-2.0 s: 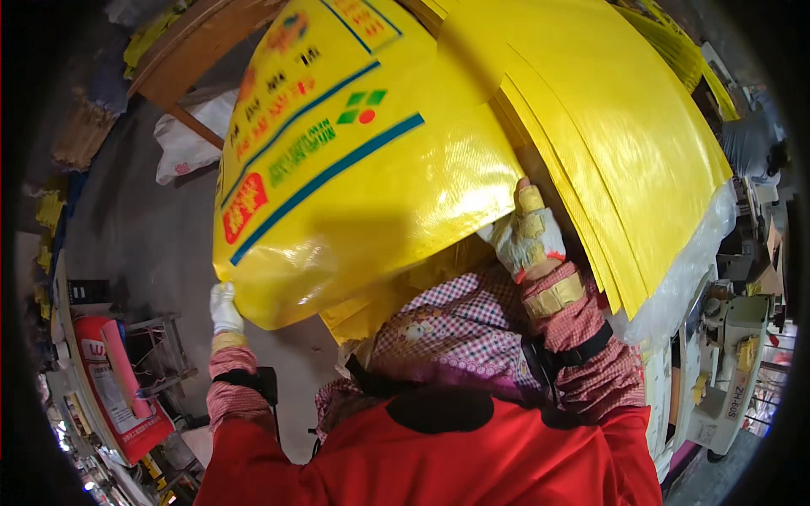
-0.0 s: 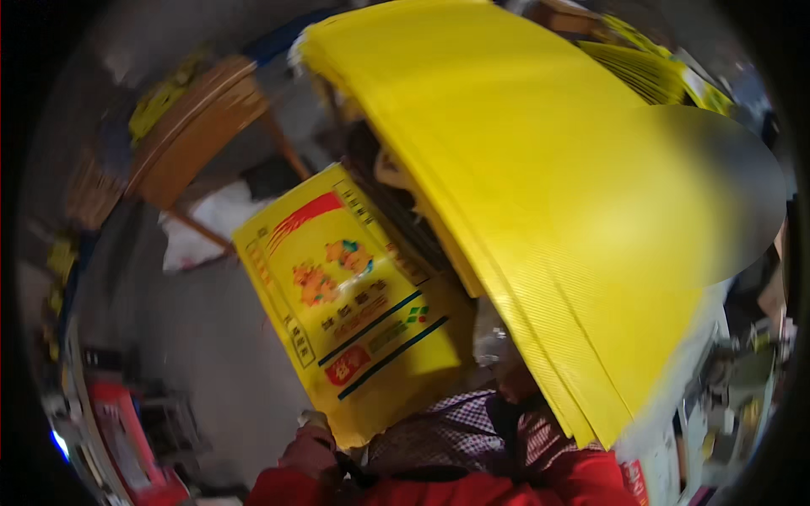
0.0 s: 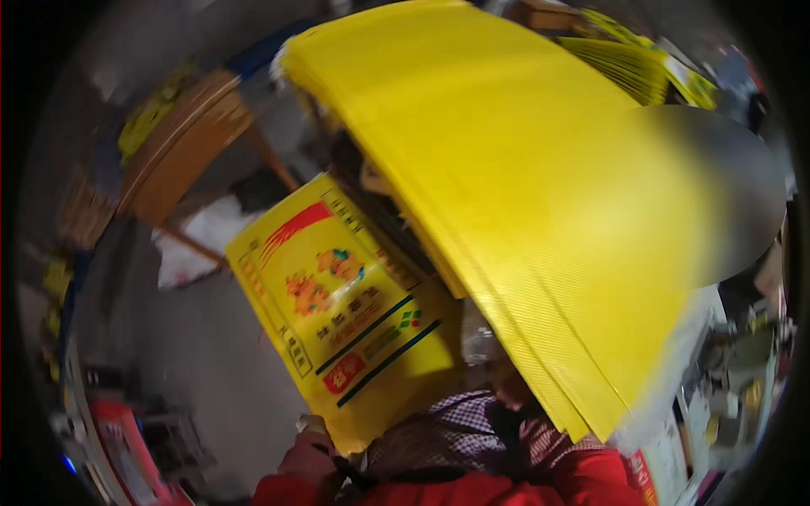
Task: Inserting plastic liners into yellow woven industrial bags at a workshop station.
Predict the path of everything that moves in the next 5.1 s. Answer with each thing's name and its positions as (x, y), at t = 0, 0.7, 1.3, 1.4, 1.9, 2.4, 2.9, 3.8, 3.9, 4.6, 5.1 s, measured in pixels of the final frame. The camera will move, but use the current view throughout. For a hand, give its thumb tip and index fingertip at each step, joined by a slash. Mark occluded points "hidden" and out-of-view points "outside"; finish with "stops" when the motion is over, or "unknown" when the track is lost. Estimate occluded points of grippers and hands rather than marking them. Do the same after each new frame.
yellow printed woven bag: (347, 310) (443, 440) stops
yellow printed woven bag: (525, 177) (525, 177) (565, 142) (561, 138) (563, 145) (577, 142) (557, 170) (504, 176) (506, 181) (572, 175) (586, 235)
clear plastic liner: hidden (646, 335) (664, 315) (700, 293) (675, 314) (682, 325) (674, 362) (625, 334) (625, 322) (721, 350) (651, 345)
left hand: (315, 417)/(313, 415) (662, 330)/(664, 305) (703, 275)/(694, 285) (710, 236)/(702, 253) (687, 299)/(680, 297) (678, 305)/(681, 299) (610, 440)/(618, 438) (693, 268)/(689, 265) (709, 242)/(709, 234) unknown
right hand: (474, 324)/(485, 301) (665, 358)/(666, 340) (651, 339)/(642, 335) (652, 351)/(650, 348) (663, 332)/(652, 331) (556, 409)/(545, 390) (721, 236)/(703, 225) (638, 259)/(634, 233) (639, 250)/(629, 229) (526, 445)/(517, 441) (685, 437)/(707, 435)

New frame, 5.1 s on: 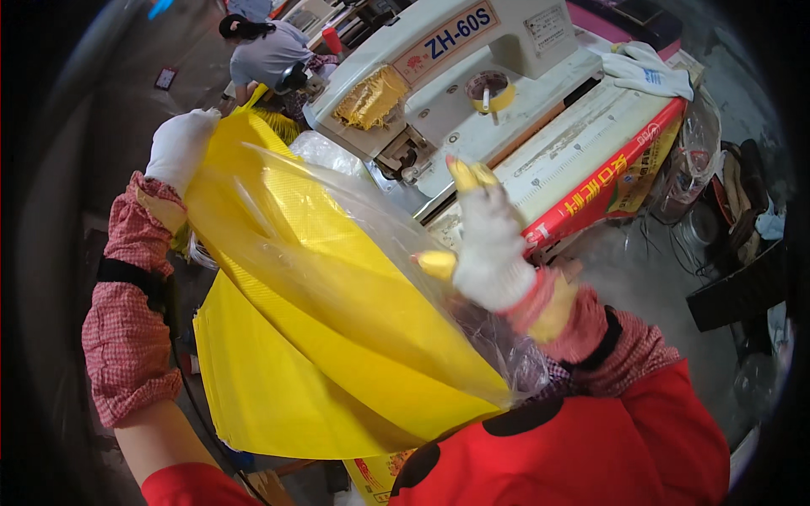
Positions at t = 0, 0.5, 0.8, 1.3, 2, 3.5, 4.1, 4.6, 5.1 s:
yellow printed woven bag: (329, 285) (334, 284) (321, 310) (415, 316) (400, 317) (350, 242) (345, 258) (346, 277) (329, 197)
clear plastic liner: (380, 253) (365, 266) (351, 298) (430, 298) (415, 288) (422, 247) hidden hidden hidden
left hand: (209, 123)/(207, 122) (230, 122)/(229, 120) (215, 110)/(219, 111) (367, 186)/(371, 180) (383, 190)/(385, 180) (399, 349)/(411, 317) (430, 432)/(424, 428) (464, 426)/(456, 417) (409, 314)/(396, 294)
right hand: (433, 228)/(440, 176) (404, 275)/(411, 263) (345, 290)/(344, 267) (514, 332)/(510, 328) (519, 335)/(509, 297) (403, 214)/(402, 212) (421, 267)/(418, 257) (421, 229)/(430, 204) (416, 251)/(417, 249)

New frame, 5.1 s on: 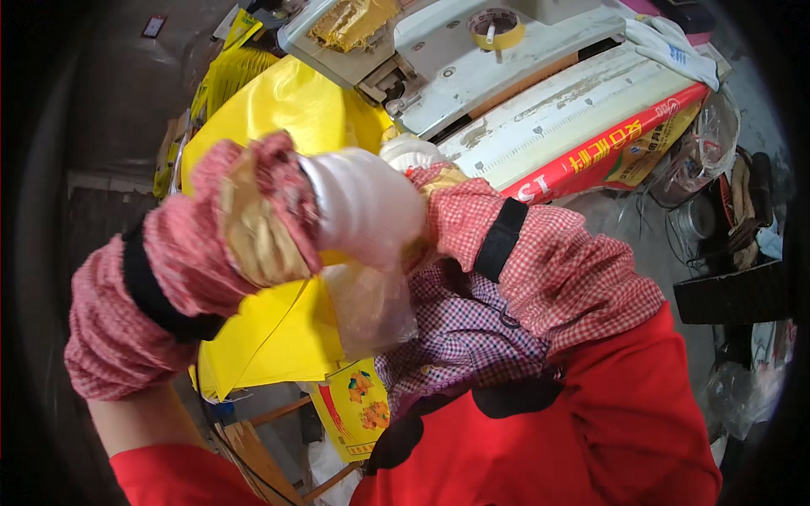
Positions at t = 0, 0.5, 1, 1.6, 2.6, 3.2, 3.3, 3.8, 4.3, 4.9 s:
yellow printed woven bag: (297, 126) (269, 134) (275, 181) (312, 198) (295, 173) (284, 179) (270, 175) (274, 180) (279, 181) (279, 197)
clear plastic liner: hidden hidden hidden hidden (368, 198) (344, 168) (335, 161) (348, 151) (366, 164) (376, 173)
left hand: (379, 263)/(366, 239) (416, 270)/(395, 261) (347, 378)/(340, 370) (275, 161)/(284, 138) (331, 202)/(332, 192) (329, 157)/(324, 167) (324, 154)/(316, 160) (333, 140)/(325, 149) (346, 144)/(344, 151) (364, 160)/(361, 170)
right hand: (395, 192)/(397, 189) (390, 203)/(388, 193) (390, 205)/(388, 193) (387, 198)/(386, 184) (407, 203)/(421, 180) (372, 140)/(361, 131) (373, 151)/(366, 141) (386, 132)/(390, 127) (382, 181)/(406, 177) (401, 193)/(414, 194)

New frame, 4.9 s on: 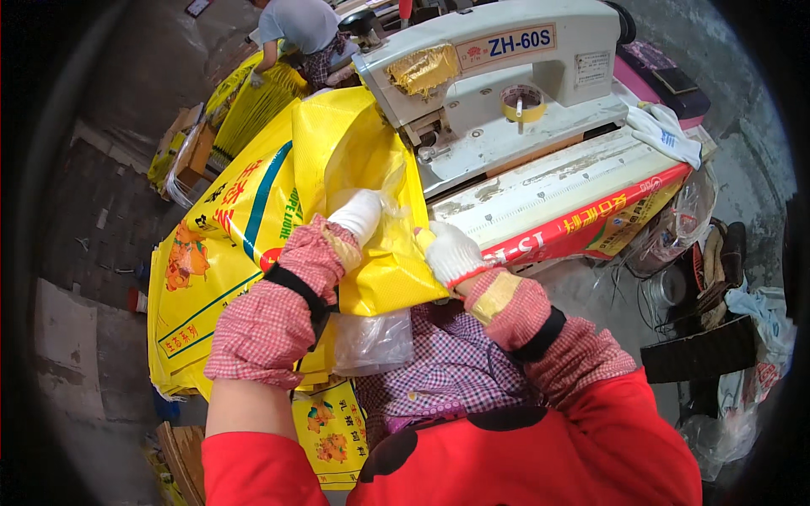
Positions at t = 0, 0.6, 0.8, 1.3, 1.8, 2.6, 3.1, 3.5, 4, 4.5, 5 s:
yellow printed woven bag: (297, 209) (293, 206) (294, 207) (298, 210) (304, 213) (308, 218) (296, 203) (270, 176) (248, 212) (251, 291) (287, 305)
clear plastic liner: (392, 209) (380, 193) (388, 184) (391, 171) (390, 166) (385, 182) (405, 200) (360, 207) (297, 218) hidden hidden
left hand: (382, 195)/(375, 204) (355, 179)/(357, 163) (369, 204)/(378, 175) (401, 216)/(394, 196) (415, 188)/(407, 183) (418, 222)/(417, 222) (457, 284)/(438, 266) (370, 167)/(371, 168) (117, 258)/(116, 240) (229, 386)/(251, 362) (225, 410)/(237, 392)
right hand: (416, 230)/(424, 234) (411, 209)/(434, 199) (407, 206)/(424, 195) (428, 196)/(430, 184) (425, 206)/(429, 202) (422, 194)/(406, 207) (429, 210)/(436, 216) (404, 215)/(407, 223) (326, 190)/(326, 185) (307, 401)/(285, 388) (376, 345)/(363, 348)

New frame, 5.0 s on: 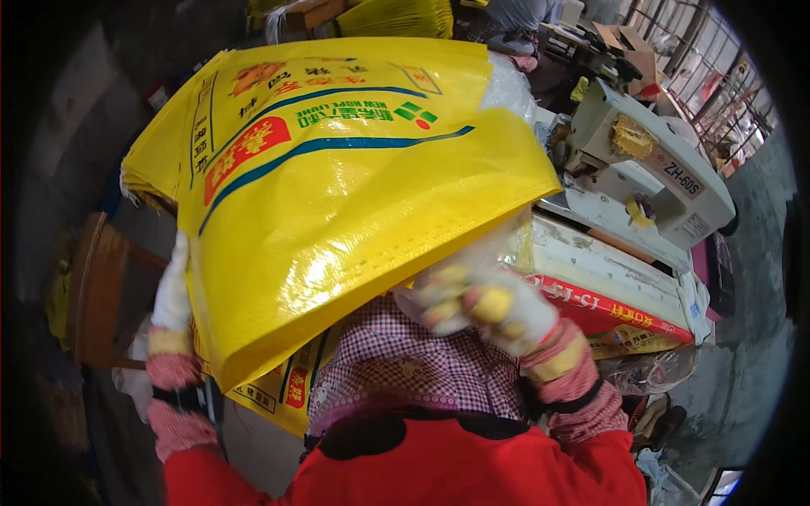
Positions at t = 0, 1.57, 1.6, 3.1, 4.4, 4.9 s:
yellow printed woven bag: (348, 183) (243, 340) (245, 338) (260, 357) stops
yellow printed woven bag: (158, 152) (158, 152) (158, 152) (158, 152) (331, 150) (329, 156)
clear plastic liner: (509, 91) (509, 91) (509, 91) (469, 183) (422, 203) (385, 203)
left hand: (186, 236)/(214, 227) (300, 454)/(307, 456) (304, 455)/(307, 457) (401, 190)/(386, 167) (503, 103)/(534, 88) (495, 67)/(496, 65)
right hand: (476, 289)/(436, 282) (357, 255)/(353, 235) (356, 255)/(353, 236) (476, 200)/(479, 180) (425, 75)/(423, 69) (380, 119)/(376, 121)

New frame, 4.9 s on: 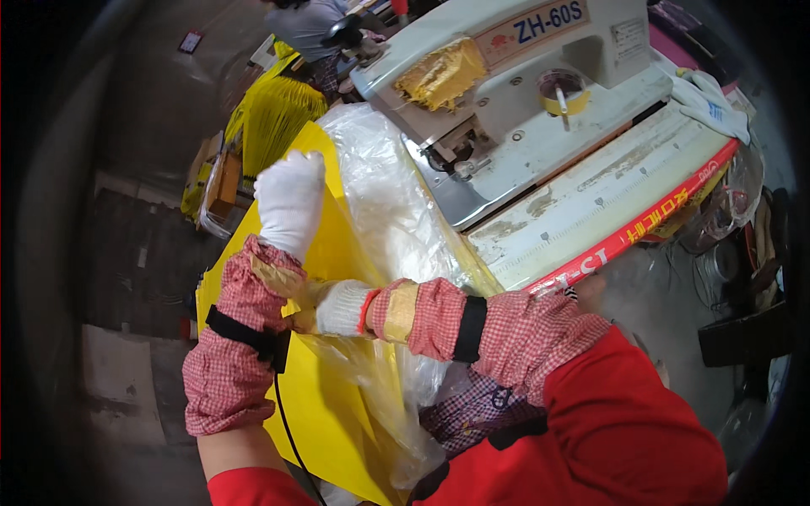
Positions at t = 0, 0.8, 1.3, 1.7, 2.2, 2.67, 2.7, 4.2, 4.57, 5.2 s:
yellow printed woven bag: (316, 329) (324, 272) (344, 285) (350, 285) (400, 324) (441, 335) (441, 336) (359, 296) (340, 287) (335, 268)
clear plastic liner: (367, 342) (380, 241) (393, 263) (387, 287) (427, 307) (477, 309) (476, 310) (463, 243) (443, 247) (405, 254)
left hand: (311, 175)/(310, 171) (221, 61)/(213, 78) (258, 71)/(250, 77) (266, 69)/(258, 84) (375, 147)/(378, 136) (419, 162)/(425, 155) (419, 161)/(425, 154) (497, 284)/(520, 228) (490, 322)/(504, 266) (425, 363)/(386, 347)
right hand: (295, 322)/(302, 306) (467, 363)/(462, 354) (466, 289)/(460, 224) (442, 308)/(451, 296) (487, 355)/(477, 350) (568, 344)/(557, 318) (568, 345)/(558, 317) (454, 215)/(439, 199) (444, 205)/(437, 198) (435, 211)/(430, 200)

